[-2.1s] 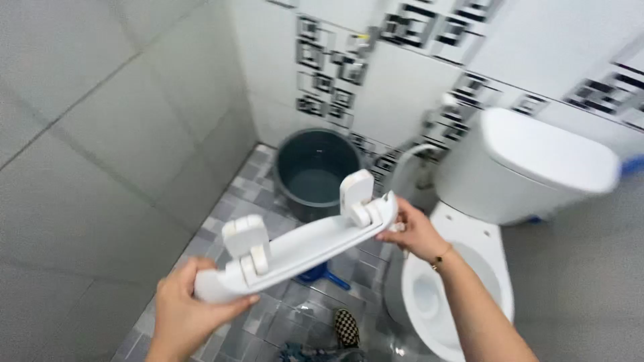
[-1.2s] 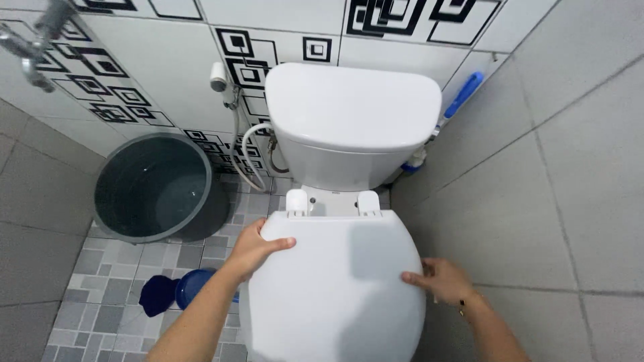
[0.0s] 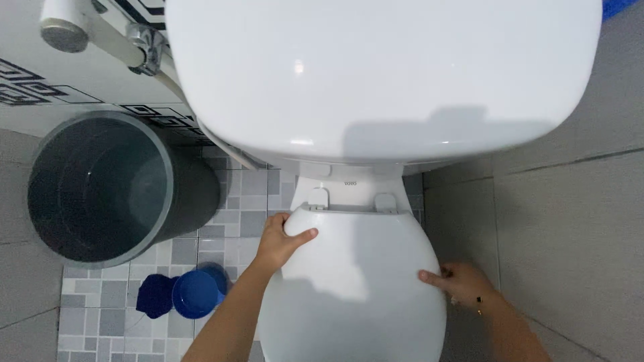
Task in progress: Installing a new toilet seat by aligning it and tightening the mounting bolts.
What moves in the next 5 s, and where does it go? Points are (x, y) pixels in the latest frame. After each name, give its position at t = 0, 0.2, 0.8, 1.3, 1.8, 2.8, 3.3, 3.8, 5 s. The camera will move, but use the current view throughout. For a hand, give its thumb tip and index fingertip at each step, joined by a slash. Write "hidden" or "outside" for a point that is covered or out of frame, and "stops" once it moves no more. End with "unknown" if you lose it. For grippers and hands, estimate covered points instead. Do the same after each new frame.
plastic mounting bolt: hidden hidden hidden hidden hidden (336, 53) (336, 66) hidden (322, 33)
plastic mounting bolt: hidden hidden hidden hidden hidden (348, 79) (346, 113) (349, 96) outside
plastic mounting nut: hidden hidden hidden hidden hidden (340, 20) outside stops
left hand: (318, 231)/(293, 220) (320, 231)/(292, 217) (321, 233)/(290, 223) (345, 279)/(322, 221) (355, 286)/(349, 248) (306, 63)/outside (307, 54)/outside (351, 129)/(345, 31) (305, 51)/(317, 22)
right hand: (421, 272)/(439, 283) (420, 271)/(438, 284) (417, 270)/(438, 286) (382, 291)/(401, 245) (381, 265)/(385, 252) outside outside outside (377, 17)/(393, 1)

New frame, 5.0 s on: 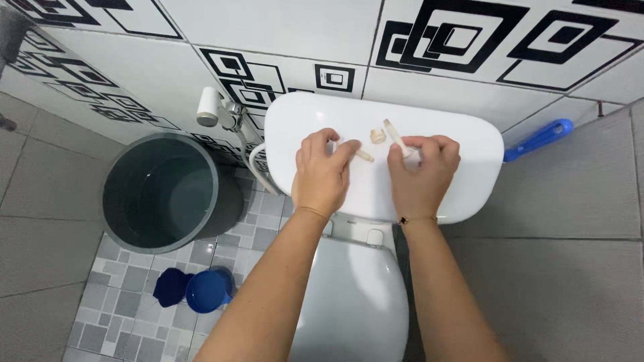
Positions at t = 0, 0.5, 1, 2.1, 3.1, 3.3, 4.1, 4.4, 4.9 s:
white toilet seat with lid: (347, 307) (347, 307) (347, 307) (347, 307) (347, 307) (347, 307) (347, 307) (334, 301) (334, 300)
plastic mounting bolt: (360, 153) (362, 150) (362, 147) (389, 140) (431, 149) stops
plastic mounting nut: hidden hidden (392, 152) hidden (416, 150) stops
left hand: (347, 160)/(358, 147) (355, 154)/(350, 148) (350, 154)/(351, 144) (354, 165)/(359, 152) (350, 160)/(355, 137) (352, 159)/(356, 138) (355, 301)/(368, 257) (357, 299)/(369, 254) (361, 301)/(369, 258)
right hand: (395, 149)/(406, 144) (380, 154)/(398, 143) (396, 148)/(408, 140) (395, 156)/(401, 158) (421, 161)/(436, 151) (427, 160)/(443, 150) (379, 251)/(381, 244) (367, 245)/(391, 245) (370, 251)/(387, 242)

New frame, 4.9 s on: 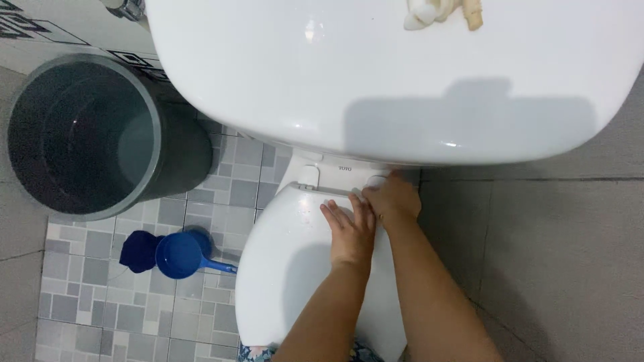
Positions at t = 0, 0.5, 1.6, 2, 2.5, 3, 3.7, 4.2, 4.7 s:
white toilet seat with lid: (317, 274) (319, 273) (342, 273) (341, 274) (340, 273) (341, 272) (342, 276) (366, 336) (366, 336)
plastic mounting bolt: (472, 10) (472, 10) (472, 10) (472, 10) (472, 10) (472, 10) (472, 10) (472, 10) outside
left hand: (359, 255)/(366, 201) (363, 250)/(370, 201) (374, 189)/(366, 212) (367, 191)/(360, 209) (373, 183)/(363, 187) (377, 203)/(378, 189) (384, 203)/(383, 174) (454, 150)/(445, 148) (423, 146)/(431, 147)
right hand: (366, 193)/(388, 178) (375, 193)/(388, 193) (387, 195)/(389, 201) (387, 196)/(388, 202) (394, 192)/(391, 192) (395, 196)/(392, 180) (423, 204)/(426, 188) (473, 55)/outside (483, 3)/outside

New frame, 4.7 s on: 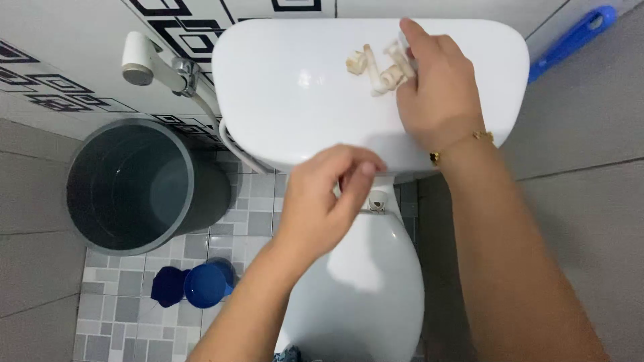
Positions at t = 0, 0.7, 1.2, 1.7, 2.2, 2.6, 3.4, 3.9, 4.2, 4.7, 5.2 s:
plastic mounting bolt: (401, 60) (411, 219) (387, 207) (381, 208) (382, 208) (382, 208) (386, 196) (386, 196) (386, 196) (386, 196) hidden
plastic mounting nut: (391, 76) (391, 76) (391, 76) (391, 76) (391, 76) (391, 76) (391, 76) (391, 76) (391, 76) (497, 115) hidden
left hand: (370, 166)/(378, 167) (370, 225)/(376, 214) (374, 229)/(376, 196) (374, 228)/(376, 198) (377, 229)/(377, 199) (376, 230)/(376, 201) (372, 229)/(372, 203) (376, 198)/(388, 187) (377, 137)/(387, 97) (378, 215)/(387, 202) (382, 216)/(380, 197)
right hand: (412, 80)/(411, 19) (407, 220)/(413, 212) (386, 210)/(390, 202) (382, 210)/(383, 205) (379, 209)/(385, 208) (387, 209)/(390, 207) (386, 209)/(398, 198) (430, 154)/(433, 143) (405, 95)/(400, 44) (488, 117)/(504, 102) (406, 207)/(401, 204)

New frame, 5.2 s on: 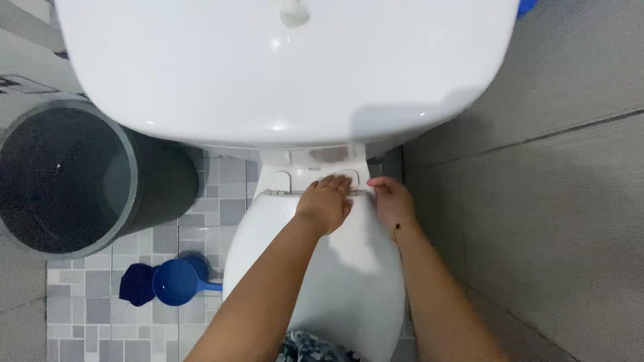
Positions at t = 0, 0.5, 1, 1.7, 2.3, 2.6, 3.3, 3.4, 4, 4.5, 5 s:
white toilet seat with lid: (316, 277) (313, 272) (311, 261) (309, 268) (311, 261) (312, 250) (319, 260) (320, 255) (315, 263) stops
left hand: (349, 201)/(347, 179) (356, 203)/(345, 188) (362, 205)/(346, 185) (364, 204)/(347, 178) (366, 201)/(350, 182) (368, 200)/(351, 182) (372, 198)/(356, 180) (372, 197)/(355, 180) (368, 199)/(350, 185) stops
right hand: (378, 187)/(372, 184) (350, 186)/(361, 183) (347, 189)/(366, 183) (372, 183)/(374, 177) (365, 178)/(359, 174) (355, 174)/(345, 176) (368, 174)/(359, 188) (367, 173)/(356, 185) (361, 181)/(352, 183) (359, 192)/(351, 200) (359, 177)/(349, 185)

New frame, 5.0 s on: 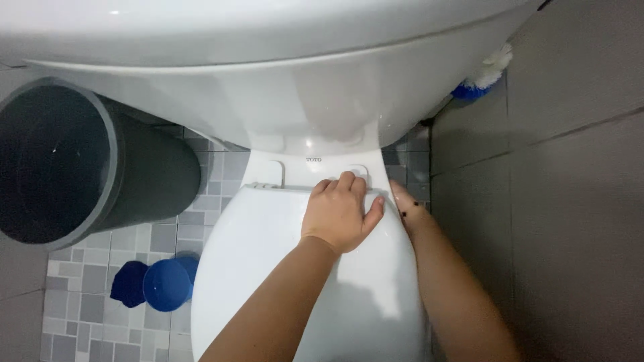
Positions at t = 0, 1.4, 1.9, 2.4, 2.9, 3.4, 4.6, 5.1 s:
white toilet seat with lid: (308, 282) (314, 276) (318, 274) (315, 269) (321, 265) (322, 266) stops
right hand: (375, 181)/(363, 191) (378, 175)/(365, 188) (373, 177)/(361, 187) (367, 179)/(361, 185) (368, 174)/(357, 178) (371, 168)/(357, 177) (370, 170)/(354, 180) (370, 179)/(362, 175)

